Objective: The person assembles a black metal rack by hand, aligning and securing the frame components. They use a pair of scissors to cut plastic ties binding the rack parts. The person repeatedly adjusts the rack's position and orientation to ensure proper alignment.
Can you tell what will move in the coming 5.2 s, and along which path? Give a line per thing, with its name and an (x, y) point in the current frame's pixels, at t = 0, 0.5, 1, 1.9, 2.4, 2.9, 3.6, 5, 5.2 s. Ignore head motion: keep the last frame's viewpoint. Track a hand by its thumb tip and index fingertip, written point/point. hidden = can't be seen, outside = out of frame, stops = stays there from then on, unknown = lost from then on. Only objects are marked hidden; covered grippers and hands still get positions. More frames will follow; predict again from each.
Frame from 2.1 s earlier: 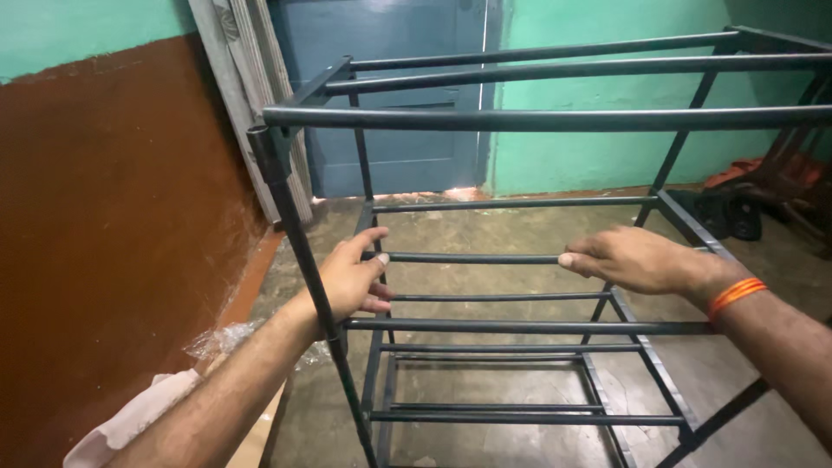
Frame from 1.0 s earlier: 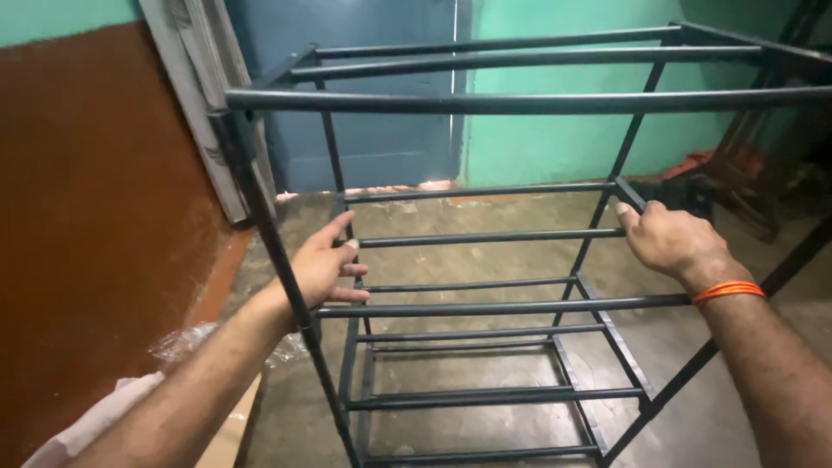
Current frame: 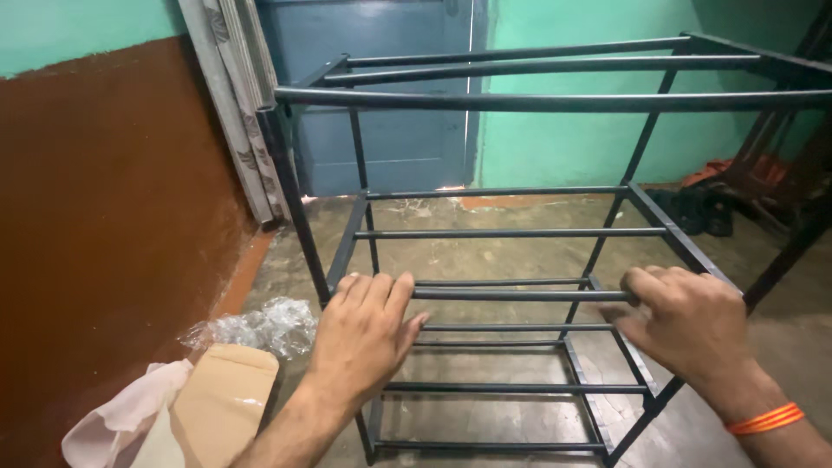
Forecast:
black metal rack: (501, 254) (502, 255) (499, 249) (504, 253) (489, 243) (479, 246) (477, 272) (447, 317) (444, 315)
left hand: (424, 319)/(406, 281) (432, 312)/(397, 304) (338, 282)/(356, 277) (320, 270)/(339, 247) (355, 161)/(352, 157) (474, 105)/(456, 99) (601, 232)/(570, 204) (478, 287)/(454, 253) (477, 289)/(453, 258)
right hand: (599, 306)/(634, 296) (596, 295)/(629, 308) (745, 269)/(726, 243) (730, 252)/(695, 247) (754, 284)/(705, 254) (662, 330)/(616, 309) (559, 384)/(549, 380) outside outside

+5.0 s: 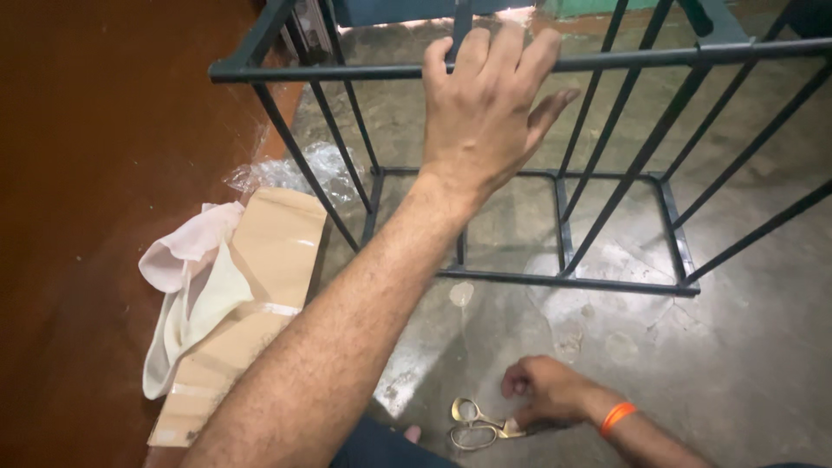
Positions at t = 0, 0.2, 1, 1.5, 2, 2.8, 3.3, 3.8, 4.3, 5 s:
black metal rack: (514, 143) (512, 138) (540, 112) (539, 105) (538, 108) (537, 105) (538, 106) (543, 106) (537, 118) (547, 106)
gold-handled scissors: (504, 426) (504, 429) (547, 312) (702, 161) (799, 56) outside outside outside outside outside
left hand: (573, 93)/(548, 36) (572, 94)/(548, 41) (594, 100)/(556, 55) (638, 85)/(718, 10) (692, 86)/(706, 23) (693, 78)/(656, 80) (700, 79)/(663, 79) (705, 81)/(667, 76) (696, 80)/(703, 35) (675, 17)/outside
right hand: (515, 428)/(511, 396) (531, 437)/(523, 414) (561, 340)/(549, 305) (719, 204)/(734, 162) (828, 100)/outside outside outside (810, 35)/outside (748, 1)/outside outside

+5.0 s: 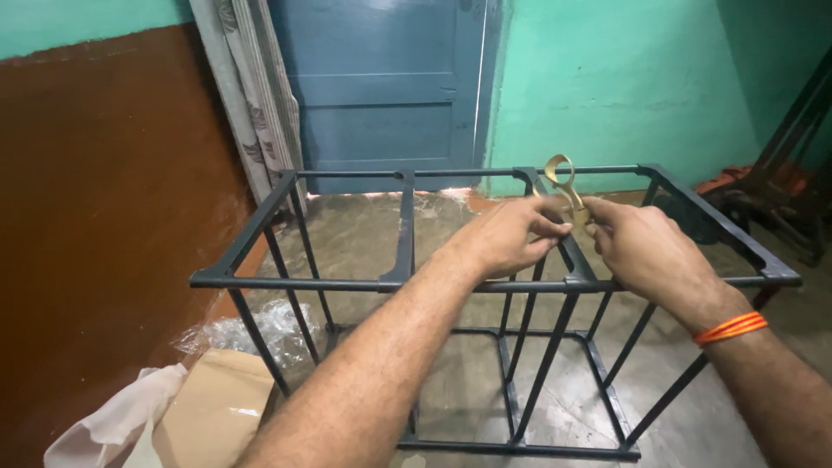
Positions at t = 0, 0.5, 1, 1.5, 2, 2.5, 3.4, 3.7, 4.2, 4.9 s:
black metal rack: (474, 299) (468, 300) (470, 303) (472, 301) (471, 302) (472, 302) (474, 300) (466, 296) (459, 308) (440, 304)
gold-handled scissors: (578, 212) (587, 176) (561, 197) (577, 140) (552, 165) (554, 163) (577, 175) (683, 148) (719, 200) (701, 180)
left hand: (553, 244)/(567, 224) (529, 253)/(567, 233) (525, 253)/(565, 223) (521, 254)/(563, 225) (521, 254)/(564, 225) (520, 253)/(565, 225) (536, 240)/(559, 221) (570, 252)/(554, 222) (584, 269)/(533, 240) (696, 304)/(661, 241)
right hand: (591, 229)/(582, 201) (614, 208)/(599, 181) (583, 225)/(569, 196) (598, 169)/(582, 146) (574, 186)/(554, 172) (572, 183)/(556, 168) (579, 198)/(576, 166) (676, 176)/(683, 159) (693, 211)/(702, 200) (673, 194)/(677, 185)

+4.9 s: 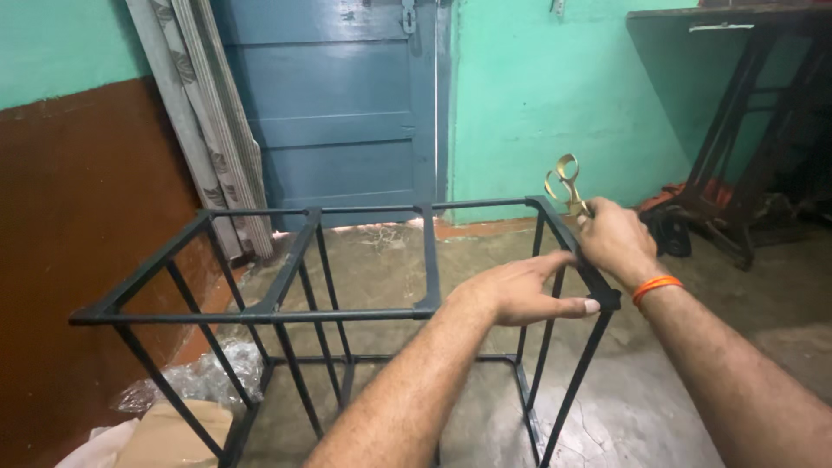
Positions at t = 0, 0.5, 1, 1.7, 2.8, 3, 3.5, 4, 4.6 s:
black metal rack: (377, 331) (376, 331) (381, 329) (391, 336) (423, 322) (417, 330) (408, 330) stops
gold-handled scissors: (577, 208) (581, 208) (594, 352) (583, 427) outside stops
left hand: (592, 315)/(572, 260) (591, 332)/(591, 263) (592, 327)/(596, 266) (600, 334)/(602, 272) (602, 322)/(603, 276) (612, 314)/(601, 289) (615, 303)/(621, 285) (619, 308)/(617, 293) (604, 296)/(607, 288)
right hand: (583, 218)/(588, 209) (584, 216)/(592, 210) (591, 359)/(584, 357) (568, 428)/(568, 425) (583, 419)/(578, 403) (635, 361)/(614, 338) (630, 303)/(619, 288) (639, 301)/(612, 293) (634, 303)/(632, 301)

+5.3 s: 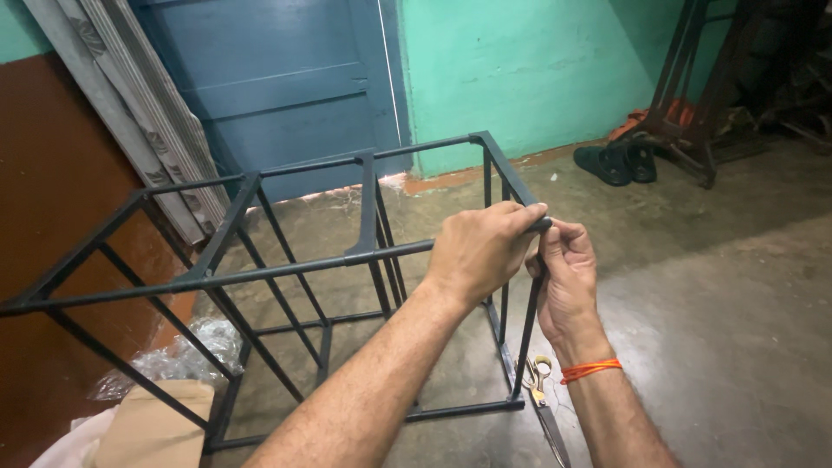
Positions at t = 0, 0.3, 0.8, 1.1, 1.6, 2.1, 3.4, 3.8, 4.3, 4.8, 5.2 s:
left hand: (537, 232)/(544, 208) (536, 233)/(542, 209) (533, 233)/(541, 209) (536, 233)/(544, 209) (539, 235)/(544, 212) (542, 229)/(538, 213) (533, 240)/(546, 215) (530, 246)/(539, 222) (535, 246)/(537, 224) stops
right hand: (553, 230)/(551, 229) (546, 232)/(543, 231) (543, 231)/(536, 231) (546, 230)/(538, 230) (545, 230)/(535, 230) (552, 229)/(537, 228) (549, 234)/(538, 228) (547, 235)/(529, 221) (550, 301)/(546, 291) (541, 397)/(558, 393) (538, 405)/(546, 393)

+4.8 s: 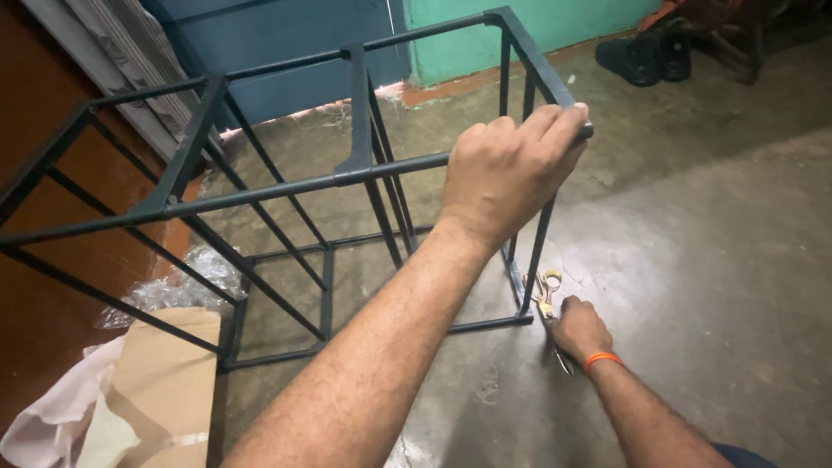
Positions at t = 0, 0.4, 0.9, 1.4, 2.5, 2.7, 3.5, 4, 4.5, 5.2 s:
black metal rack: (321, 198) (318, 198) (323, 198) (299, 205) (294, 207) (297, 206) (294, 196) (298, 201) (314, 209) (319, 212)
gold-handled scissors: (547, 311) (544, 309) (552, 306) (664, 162) (577, 38) (556, 80) (558, 53) (584, 9) (558, 19) (529, 23)
left hand: (580, 144)/(576, 112) (577, 144)/(573, 113) (581, 150)/(574, 109) (570, 120)/(554, 85) (566, 140)/(524, 162) (567, 139)/(530, 161) (569, 130)/(533, 88) (551, 149)/(557, 91) (625, 89)/(602, 64) (398, 86)/(376, 39)
right hand: (550, 315)/(567, 311) (547, 323)/(554, 311) (545, 313)/(555, 308) (647, 188)/(646, 157) (615, 79)/(603, 32) (595, 95)/(584, 52) (580, 86)/(568, 49) (593, 47)/(587, 10) (582, 53)/(571, 17) (566, 56)/(549, 19)

